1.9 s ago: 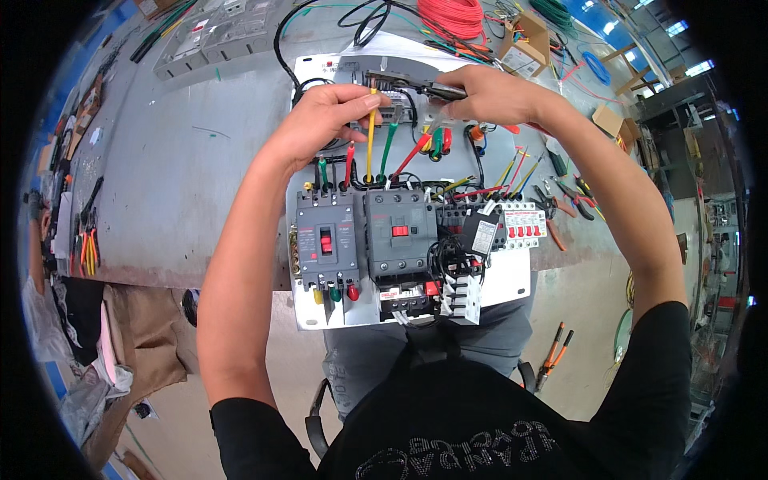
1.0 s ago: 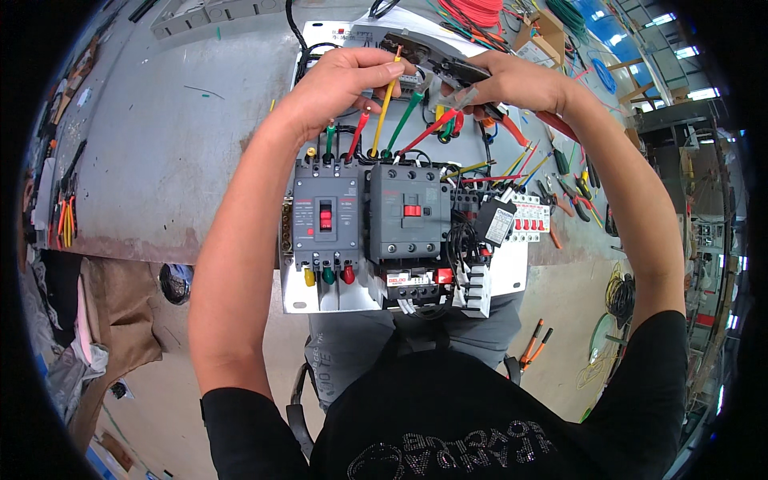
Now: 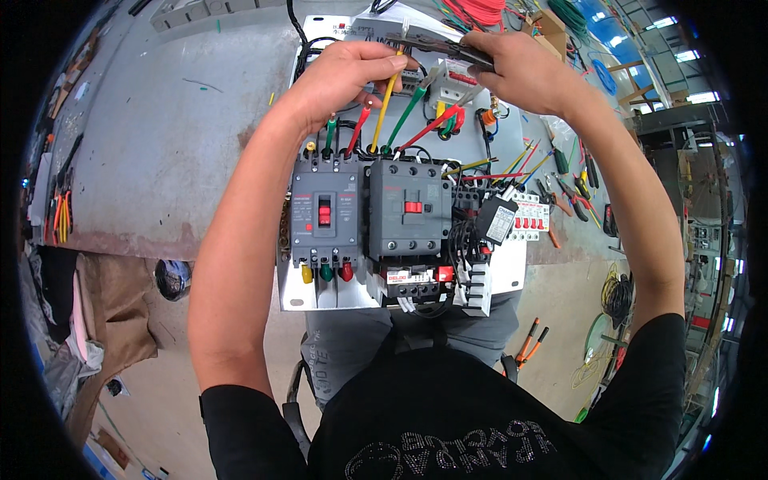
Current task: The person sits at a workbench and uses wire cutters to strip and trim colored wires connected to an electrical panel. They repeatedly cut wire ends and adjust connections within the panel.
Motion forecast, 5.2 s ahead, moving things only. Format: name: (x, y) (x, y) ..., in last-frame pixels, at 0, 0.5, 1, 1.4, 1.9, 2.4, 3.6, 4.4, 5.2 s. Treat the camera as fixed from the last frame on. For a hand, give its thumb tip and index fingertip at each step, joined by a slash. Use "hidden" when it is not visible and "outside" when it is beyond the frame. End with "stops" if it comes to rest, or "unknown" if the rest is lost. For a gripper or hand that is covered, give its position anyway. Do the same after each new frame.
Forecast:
left hand: (406, 61)/(412, 66) (407, 59)/(416, 65) (406, 56)/(417, 64) (408, 57)/(419, 64) (407, 57)/(417, 68) (407, 57)/(419, 67) (419, 35)/(430, 20) (412, 42)/(425, 24) (392, 60)/(399, 70)
right hand: (474, 74)/(467, 49) (477, 91)/(466, 89) (468, 83)/(475, 84) (468, 84)/(472, 84) (469, 88)/(469, 89) (465, 85)/(453, 85) (470, 86)/(454, 95) (469, 96)/(449, 95) (451, 90)/(454, 85)

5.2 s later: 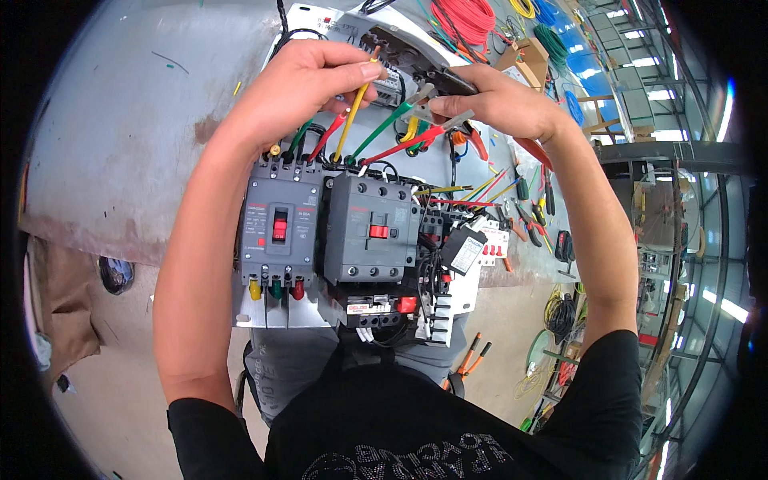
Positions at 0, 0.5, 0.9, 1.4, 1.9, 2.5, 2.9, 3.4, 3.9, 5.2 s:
black crimping pliers with orange-red handles: (454, 83) (452, 86) (453, 84) (442, 83) (438, 70) (437, 70) (434, 67) (434, 72) (431, 71) (438, 56)
small silver terminal lug: hidden hidden (394, 41) (388, 40) (382, 41) (379, 42) (374, 39) (376, 37) (376, 40) (375, 33)
left hand: (379, 66)/(381, 77) (388, 64)/(388, 76) (388, 72)/(386, 87) (381, 67)/(381, 79) (373, 75)/(399, 34) (374, 76)/(396, 35) (371, 79)/(392, 34) (367, 73)/(389, 33) (368, 76)/(392, 37) (369, 70)/(383, 30)
right hand: (432, 107)/(432, 102) (431, 108)/(430, 106) (447, 97)/(446, 82) (451, 100)/(438, 73) (457, 85)/(438, 58) (454, 82)/(435, 40) (457, 79)/(430, 44) (465, 87)/(442, 59) (463, 97)/(446, 65) (456, 77)/(437, 40)

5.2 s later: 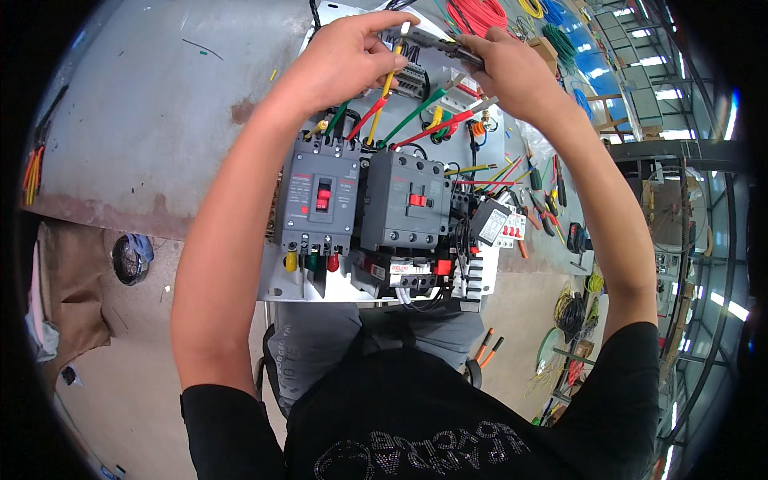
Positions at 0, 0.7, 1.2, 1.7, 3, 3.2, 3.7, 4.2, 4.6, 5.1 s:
black crimping pliers with orange-red handles: (461, 53) (463, 66) (514, 70) (596, 173) (550, 322) (527, 331) (510, 343) (504, 343) (506, 326) (502, 316)
thick yellow wire: (382, 101) (389, 103) hidden hidden (409, 106) stops
small silver terminal lug: (404, 30) hidden hidden hidden hidden hidden hidden hidden (579, 289) hidden
left hand: (404, 62)/(413, 27) (417, 54)/(418, 16) (491, 33)/(478, 2) (600, 153)/(594, 128) (607, 267)/(600, 275) (589, 280)/(585, 287) (570, 295)/(566, 297) (572, 302)/(561, 297) (576, 307)/(571, 289) (566, 298)/(562, 283)
right hand: (478, 72)/(461, 38) (470, 86)/(454, 54) (519, 106)/(486, 67) (577, 185)/(570, 161) (564, 376)/(555, 328) (547, 387)/(523, 352) (530, 399)/(509, 382) (519, 401)/(503, 360) (504, 372)/(491, 362) (494, 357)/(486, 345)

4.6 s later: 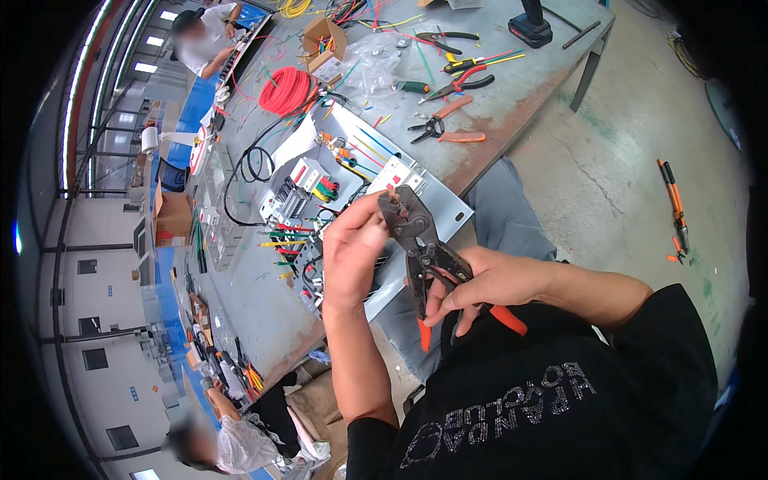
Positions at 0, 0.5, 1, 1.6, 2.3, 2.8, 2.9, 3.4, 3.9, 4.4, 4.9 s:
black crimping pliers with orange-red handles: (432, 260) (439, 249) (446, 249) (440, 93) (421, 136) stops
small silver terminal lug: (391, 192) hidden hidden hidden (245, 264) (244, 226) (247, 225) (261, 219) stops
left hand: (381, 224)/(397, 195) (404, 205)/(405, 190) (379, 202)/(400, 186) (248, 280)/(247, 268) (243, 268)/(243, 262) (270, 245)/(276, 235) (273, 240)/(281, 231) (272, 225)/(280, 214) (271, 220)/(280, 208) (276, 221)/(285, 211) (277, 216)/(287, 210)
right hand: (447, 306)/(433, 304) (455, 291)/(443, 285) (472, 293)/(440, 282) (454, 89)/(459, 87) (239, 262)/(243, 259) (236, 224)/(247, 222) (240, 224)/(250, 221) (252, 216)/(262, 214) (255, 210)/(264, 207) (259, 220)/(266, 213) (261, 216)/(268, 209)

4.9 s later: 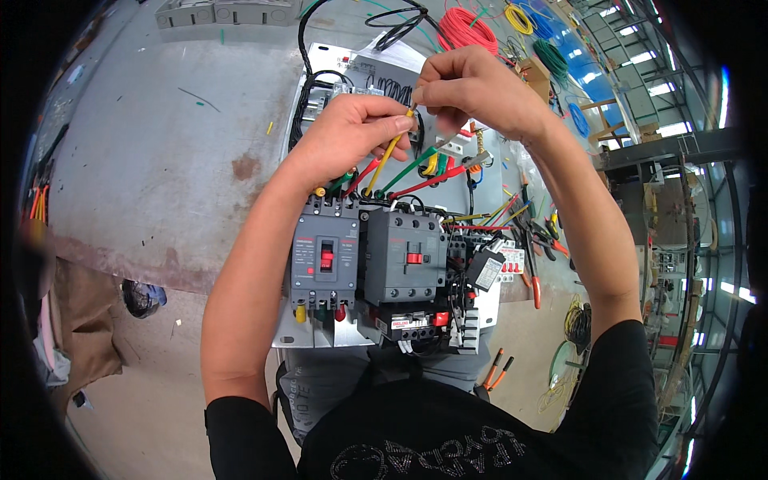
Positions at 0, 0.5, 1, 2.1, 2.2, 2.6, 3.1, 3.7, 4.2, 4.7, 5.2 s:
black crimping pliers with orange-red handles: (527, 248) (527, 248) (527, 248) (576, 238) (609, 238) (647, 341) (633, 344) (654, 295) (633, 275) (628, 268) (667, 243)
thick yellow wire: (385, 157) (386, 157) (381, 153) (382, 154) (396, 170) stops
left hand: (408, 120)/(412, 129) (409, 120)/(414, 128) (390, 115)/(399, 122) (367, 109)/(360, 93) (368, 102)/(355, 79) (597, 370)/(641, 334) (564, 361)/(547, 354) (556, 323)/(528, 329) (549, 323)/(538, 307) (547, 324)/(538, 320) (593, 312)/(586, 303)
right hand: (418, 97)/(429, 107) (416, 100)/(427, 111) (529, 130)/(522, 140) (572, 251)/(572, 245) (596, 256)/(595, 251) (642, 341)/(626, 340) (620, 367)/(607, 326) (661, 354)/(641, 247) (620, 312)/(598, 247) (605, 332)/(583, 252) (645, 275)/(619, 185)

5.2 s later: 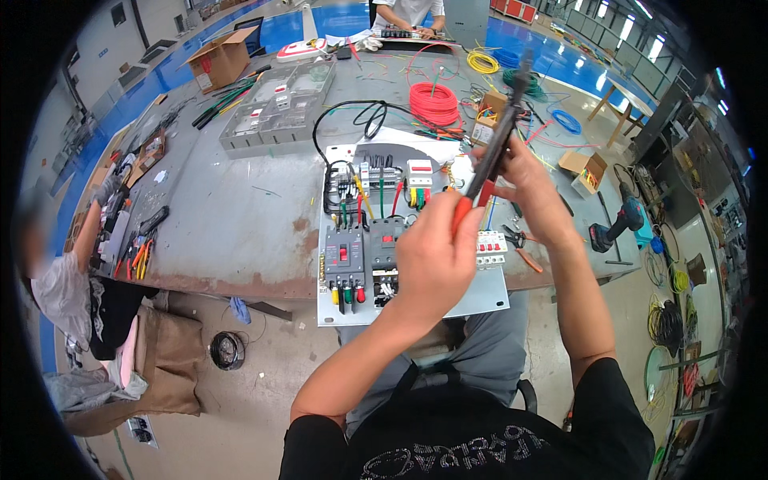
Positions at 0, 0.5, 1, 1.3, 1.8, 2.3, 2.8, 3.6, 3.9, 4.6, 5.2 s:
black crimping pliers with orange-red handles: (500, 138) (531, 98) (413, 135) (406, 149) (408, 158) (409, 165) (409, 167) stops
thick yellow wire: (364, 196) (364, 196) (372, 203) stops
left hand: (476, 213)/(466, 209) (449, 190)/(438, 170) (365, 182)/(372, 183) (368, 176)/(378, 177) (369, 176)/(378, 176) (369, 178)/(379, 178) (368, 180)/(378, 180) stops
right hand: (495, 167)/(493, 137) (503, 119)/(493, 91) (441, 152)/(405, 117) (435, 158)/(394, 127) (435, 165)/(392, 137) (438, 173)/(394, 146) (437, 177)/(394, 147) stops

